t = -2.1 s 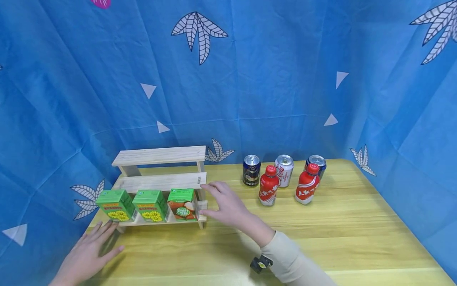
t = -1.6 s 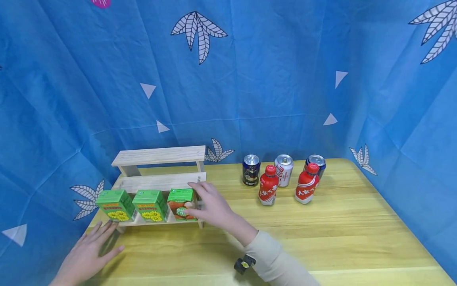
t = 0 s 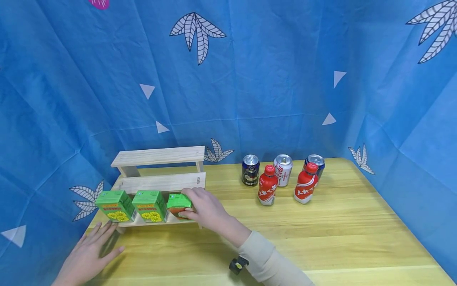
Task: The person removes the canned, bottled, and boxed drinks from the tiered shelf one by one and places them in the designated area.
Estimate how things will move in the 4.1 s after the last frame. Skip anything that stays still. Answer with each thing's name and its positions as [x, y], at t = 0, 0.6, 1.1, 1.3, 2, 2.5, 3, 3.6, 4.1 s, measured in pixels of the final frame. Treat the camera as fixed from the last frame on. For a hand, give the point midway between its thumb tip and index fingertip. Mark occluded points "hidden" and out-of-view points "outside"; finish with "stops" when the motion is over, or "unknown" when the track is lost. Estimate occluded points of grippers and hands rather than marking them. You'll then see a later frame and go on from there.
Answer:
green and orange juice carton: [181, 206] [193, 206] [214, 206] [222, 207] [249, 207] [267, 207] [286, 207] [308, 207] [323, 209]
right hand: [183, 202] [195, 204] [214, 204] [223, 204] [249, 205] [267, 204] [286, 205] [306, 205] [320, 208]

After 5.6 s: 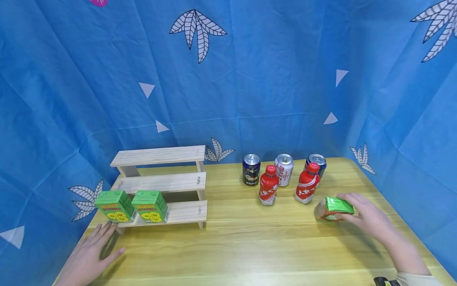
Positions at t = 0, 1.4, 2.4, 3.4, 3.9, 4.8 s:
right hand: [336, 206] [340, 199] [325, 196] [264, 201] [234, 207] [179, 209]

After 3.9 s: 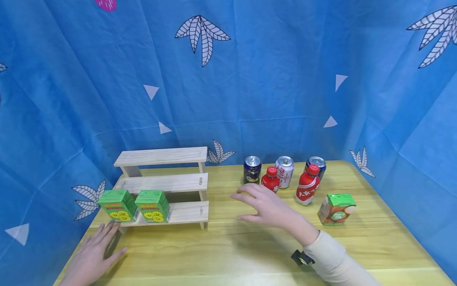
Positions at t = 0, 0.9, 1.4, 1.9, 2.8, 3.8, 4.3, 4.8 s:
green carton with yellow flowers: [153, 207] [153, 207] [153, 207] [152, 206] [151, 208] [163, 214] [179, 214] [197, 210]
right hand: [236, 207] [182, 209] [163, 204] [150, 199] [148, 200] [158, 207] [174, 209] [192, 205]

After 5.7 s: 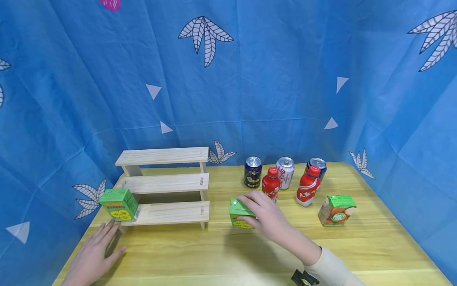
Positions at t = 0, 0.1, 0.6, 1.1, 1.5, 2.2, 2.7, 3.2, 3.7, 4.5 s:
green carton with yellow flowers: [243, 214] [248, 214] [271, 214] [288, 213] [297, 212] [302, 212] stops
right hand: [238, 207] [242, 208] [266, 208] [284, 209] [292, 208] [299, 206] [300, 205] [300, 204] [298, 203] [270, 200]

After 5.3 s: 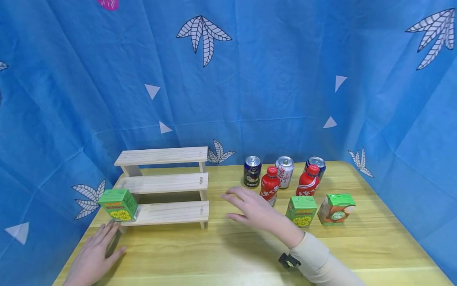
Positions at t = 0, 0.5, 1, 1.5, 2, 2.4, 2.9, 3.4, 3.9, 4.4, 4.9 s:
right hand: [225, 205] [201, 203] [178, 200] [157, 199] [141, 196] [130, 197] [121, 198] [120, 197] [122, 197] [124, 196] [128, 195]

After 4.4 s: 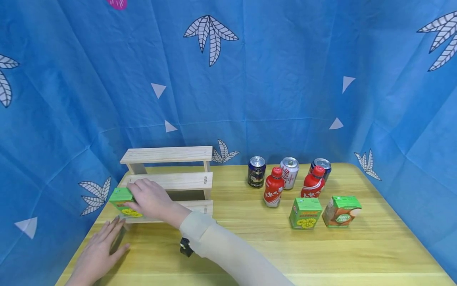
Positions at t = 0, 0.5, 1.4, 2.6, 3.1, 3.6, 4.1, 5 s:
green carton with yellow flowers: [126, 203] [132, 202] [150, 199] [181, 199] [193, 200] [208, 200] [225, 203] [246, 211]
right hand: [129, 194] [133, 193] [152, 191] [183, 191] [196, 193] [210, 192] [227, 195] [247, 203]

